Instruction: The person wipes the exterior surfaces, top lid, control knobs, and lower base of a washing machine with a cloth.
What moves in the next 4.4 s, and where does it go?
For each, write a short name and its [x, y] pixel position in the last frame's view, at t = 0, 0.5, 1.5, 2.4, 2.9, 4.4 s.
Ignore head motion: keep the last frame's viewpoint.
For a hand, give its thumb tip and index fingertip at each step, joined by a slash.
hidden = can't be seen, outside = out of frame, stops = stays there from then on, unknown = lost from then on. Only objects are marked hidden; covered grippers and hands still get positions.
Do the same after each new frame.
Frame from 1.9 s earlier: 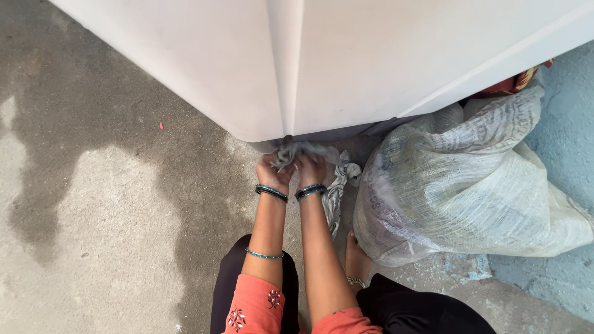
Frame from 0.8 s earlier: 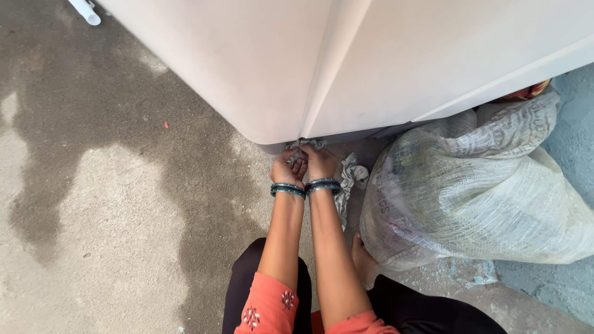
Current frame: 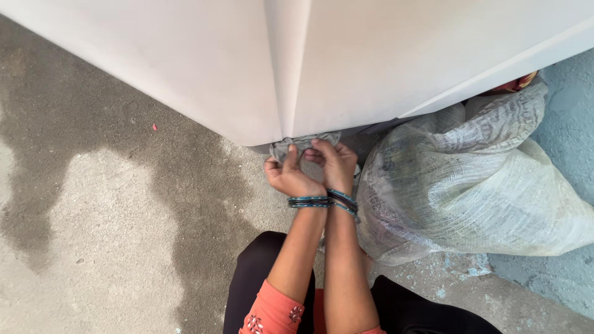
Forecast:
grey cleaning cloth: [301, 145] [388, 129] [336, 142] [295, 149] [343, 145] [319, 144]
left hand: [290, 148]/[282, 151] [369, 136]/[367, 134] [309, 151]/[306, 150] [291, 151]/[290, 139] [342, 142]/[339, 135] [310, 151]/[309, 146]
right hand: [315, 141]/[315, 142] [406, 121]/[416, 124] [359, 136]/[366, 136] [301, 149]/[297, 152] [358, 138]/[357, 135] [319, 142]/[323, 146]

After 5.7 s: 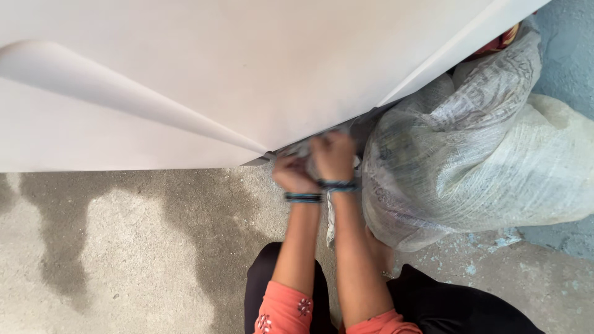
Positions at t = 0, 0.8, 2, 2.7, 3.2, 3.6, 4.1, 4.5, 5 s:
grey cleaning cloth: [306, 147] [346, 130] [354, 136] [366, 131] [370, 131] [344, 142] [353, 137] [367, 135] [403, 117]
left hand: [294, 158]/[293, 146] [325, 142]/[326, 132] [354, 147]/[348, 137] [354, 143]/[358, 134] [350, 144]/[346, 141] [342, 151]/[342, 144] [343, 150]/[343, 139] [350, 144]/[351, 131] [352, 143]/[358, 133]
right hand: [318, 139]/[320, 150] [359, 119]/[358, 136] [351, 134]/[352, 138] [372, 128]/[367, 132] [371, 134]/[369, 137] [356, 136]/[355, 135] [360, 132]/[358, 126] [378, 130]/[377, 124] [402, 132]/[416, 120]

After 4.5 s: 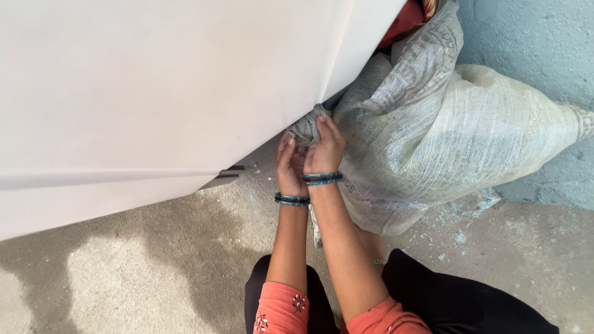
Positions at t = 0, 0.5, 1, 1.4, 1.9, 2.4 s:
grey cleaning cloth: [308, 126] [341, 100] [329, 110] [362, 92] [256, 152] [326, 106]
left hand: [291, 140]/[292, 126] [292, 138]/[300, 127] [284, 142]/[294, 139] [286, 146]/[296, 133] [231, 178]/[252, 161] [235, 168]/[262, 151]
right hand: [319, 119]/[317, 113] [340, 116]/[358, 99] [327, 130]/[347, 106] [335, 108]/[366, 91] [238, 197]/[262, 159] [315, 126]/[332, 99]

